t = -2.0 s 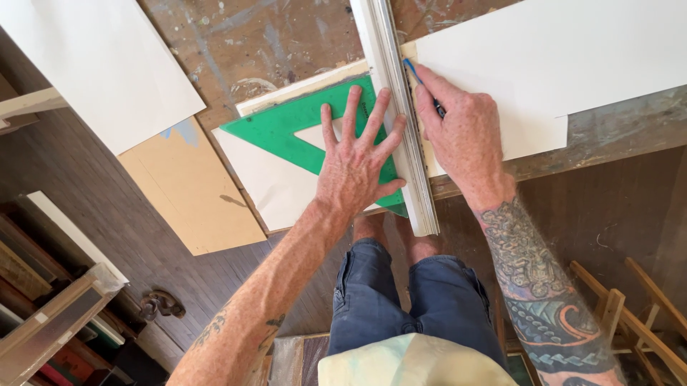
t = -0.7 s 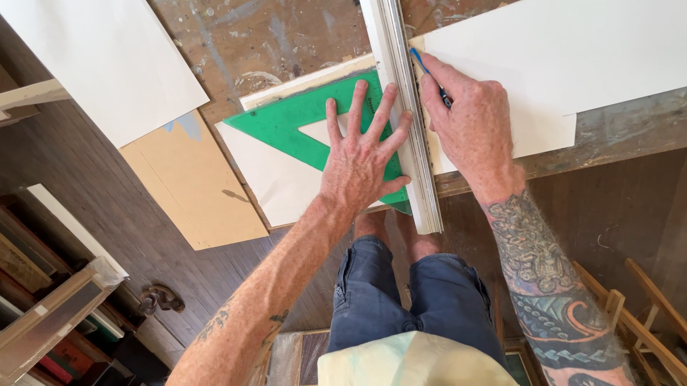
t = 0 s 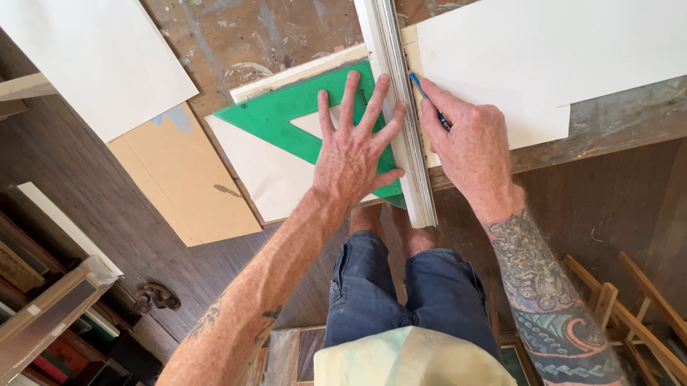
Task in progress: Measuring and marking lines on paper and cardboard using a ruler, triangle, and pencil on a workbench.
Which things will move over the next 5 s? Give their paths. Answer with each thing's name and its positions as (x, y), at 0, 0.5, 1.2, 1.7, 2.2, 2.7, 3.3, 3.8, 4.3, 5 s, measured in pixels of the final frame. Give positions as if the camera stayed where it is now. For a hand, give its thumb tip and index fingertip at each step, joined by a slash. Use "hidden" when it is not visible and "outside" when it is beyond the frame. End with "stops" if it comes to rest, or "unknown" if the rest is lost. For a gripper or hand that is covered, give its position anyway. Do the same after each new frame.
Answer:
blue pencil: (429, 101) (435, 133) (445, 189) (442, 125) (420, 64) (426, 98) (445, 196) (423, 79) (418, 79) (453, 209)
right hand: (426, 104)/(419, 80) (432, 137)/(424, 115) (444, 194)/(437, 171) (435, 131)/(434, 105) (412, 67)/(407, 43) (418, 99)/(413, 77) (443, 201)/(437, 180) (414, 80)/(410, 58) (413, 79)/(401, 58) (452, 212)/(445, 192)

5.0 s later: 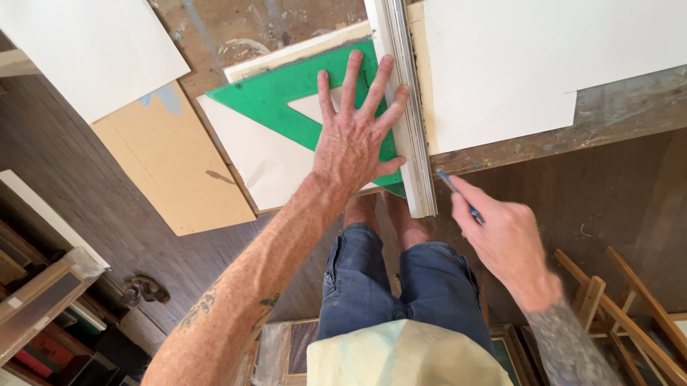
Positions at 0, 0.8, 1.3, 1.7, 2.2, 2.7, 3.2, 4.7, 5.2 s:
blue pencil: (460, 197) (480, 207) (613, 169) (601, 163) (600, 158) (608, 154) (613, 155) (454, 198) (527, 214)
aluminium ruler: (398, 75) (416, 86) (572, 75) (562, 76) (559, 71) (563, 65) (562, 61) (579, 10) (579, 10)
green set square: (324, 103) (329, 101) (327, 102) (327, 103) (323, 104) (324, 105) (326, 104) (349, 116) (443, 105)
left hand: (404, 165)/(405, 87) (403, 168)/(384, 65) (407, 167)/(382, 66) (407, 169)/(381, 66) (407, 170)/(380, 67) (409, 138)/(381, 67) (384, 123)/(379, 64) unknown
right hand: (459, 201)/(452, 180) (456, 195)/(454, 182) (577, 143)/(578, 139) (574, 138)/(588, 129) (569, 134)/(582, 135) (572, 131)/(580, 133) (570, 128)/(581, 131) (414, 198)/(424, 189) (484, 206)/(488, 190)

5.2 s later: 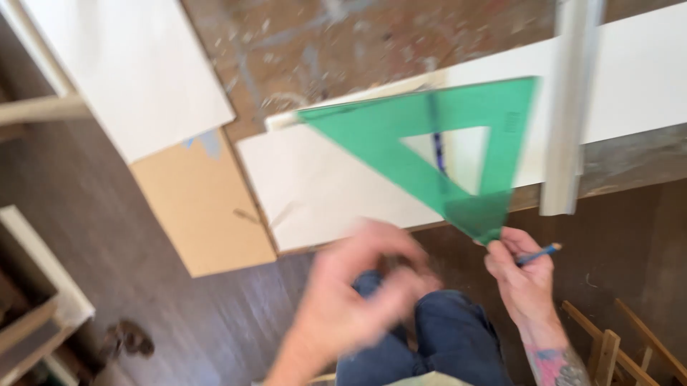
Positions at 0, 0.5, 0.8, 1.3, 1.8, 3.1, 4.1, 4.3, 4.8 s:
blue pencil: (538, 254) outside outside (656, 242) (598, 255) (667, 246) (576, 210) (484, 183) outside
aluminium ruler: (572, 80) (572, 80) (572, 80) (572, 80) (572, 80) outside hidden hidden hidden
green set square: (451, 150) outside outside hidden hidden outside stops
small cream paper sheet: (349, 182) (359, 174) (351, 173) (352, 171) (362, 201) (381, 241) (410, 202) (356, 202) (242, 188)
left hand: (413, 276)/(412, 254) (311, 179)/(292, 126) (306, 177)/(283, 123) (280, 176)/(266, 127) (271, 183)/(278, 182) (308, 196)/(313, 196) (322, 167)/(335, 163) (259, 175)/(272, 166) (159, 187)/(166, 168)
right hand: (495, 246)/(497, 231) outside outside outside/(685, 181) (557, 233)/(565, 224) (637, 217)/(639, 212) (531, 210)/(535, 178) (438, 196)/(444, 196) (258, 13)/outside

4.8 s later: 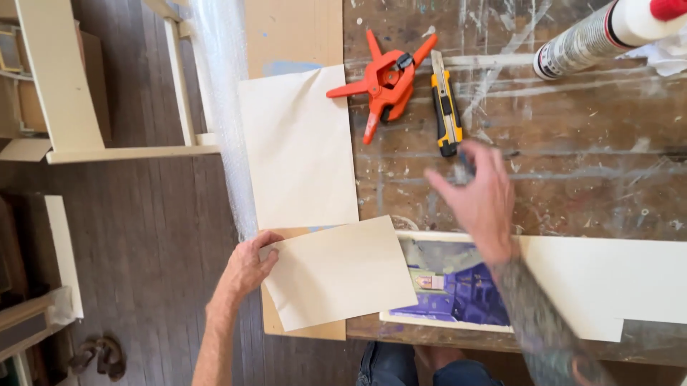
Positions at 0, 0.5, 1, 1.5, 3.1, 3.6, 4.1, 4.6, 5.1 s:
blue pencil: (467, 163) (499, 142) outside outside hidden hidden hidden outside outside
small cream paper sheet: (339, 272) (319, 248) stops
yellow and black utility knife: (445, 105) (478, 133) outside outside outside stops
orange-red spring clamps: (386, 81) (385, 69) (489, 126) outside stops
glue bottle with red cap: (601, 36) (601, 36) (601, 36) (601, 36) hidden outside outside outside hidden
crumpled white tissue: (666, 56) (666, 56) (666, 56) (666, 56) (666, 56) outside (675, 70) stops
left hand: (278, 255)/(285, 241) (401, 131)/(349, 48) (504, 155)/(493, 104) outside outside outside outside/(686, 87) (639, 282)/(634, 240) (557, 320)/(555, 288)
right hand: (425, 177)/(458, 155) (469, 157)/(495, 140) (673, 222)/outside outside unknown

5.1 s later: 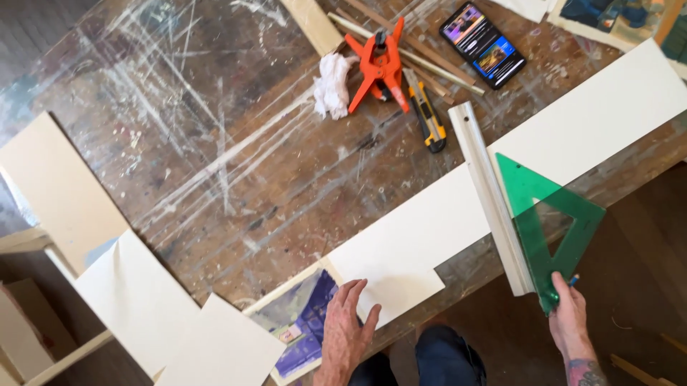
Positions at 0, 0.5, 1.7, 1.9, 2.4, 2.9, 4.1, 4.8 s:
blue pencil: (572, 282) (558, 288) (520, 334) (538, 355) (529, 372) (505, 296) (558, 304) (509, 368)
aluminium ruler: (492, 199) (498, 193) (458, 227) (471, 232) (400, 251) (350, 209) (422, 214) (365, 330)
green set square: (551, 223) (547, 246) (516, 283) (534, 304) (510, 335) (423, 306) (473, 265) (394, 354)
long white paper strip with purple painting: (445, 218) (439, 220) (503, 228) (512, 240) (450, 232) (239, 264) (264, 215) (270, 251)
left hand: (377, 306)/(365, 281) (394, 271)/(359, 231) (433, 267)/(414, 252) (426, 271)/(421, 271) (359, 359)/(363, 359) (238, 337)/(248, 335) (218, 245)/(214, 235) (389, 371)/(377, 352)
right hand: (553, 275)/(547, 272) (531, 288)/(529, 281) (489, 336)/(484, 324) (502, 356)/(499, 339) (489, 385)/(482, 352) (476, 316)/(470, 291) (528, 317)/(524, 301) outside/(481, 367)

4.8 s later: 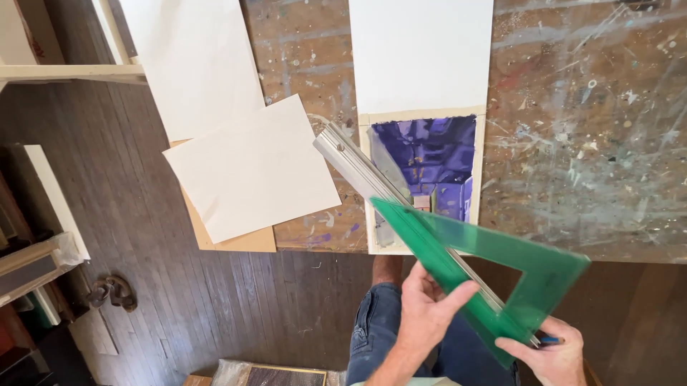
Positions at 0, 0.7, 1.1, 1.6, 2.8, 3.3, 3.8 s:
blue pencil: (549, 340) (641, 316) outside (613, 346) (521, 364) (515, 370) hidden
aluminium ruler: (419, 227) (669, 203) (667, 158) (631, 267) stops
green set square: (488, 273) (525, 304) (509, 322) (482, 314) (440, 350) (439, 360) (445, 370)
small cream paper sheet: (254, 168) (254, 168) (254, 168) (254, 168) (257, 165) (253, 165) (220, 219)
left hand: (475, 287)/(456, 258) (511, 316)/(514, 299) (499, 338)/(502, 330) (475, 325)/(480, 325) (231, 213)/(196, 218) (204, 217)/(189, 209) (165, 282)/(156, 272)
right hand: (500, 340)/(513, 322) outside (682, 273)/(666, 282) (591, 329)/(577, 310) (489, 363)/(485, 357) (490, 372)/(485, 365) (494, 375)/(489, 371)

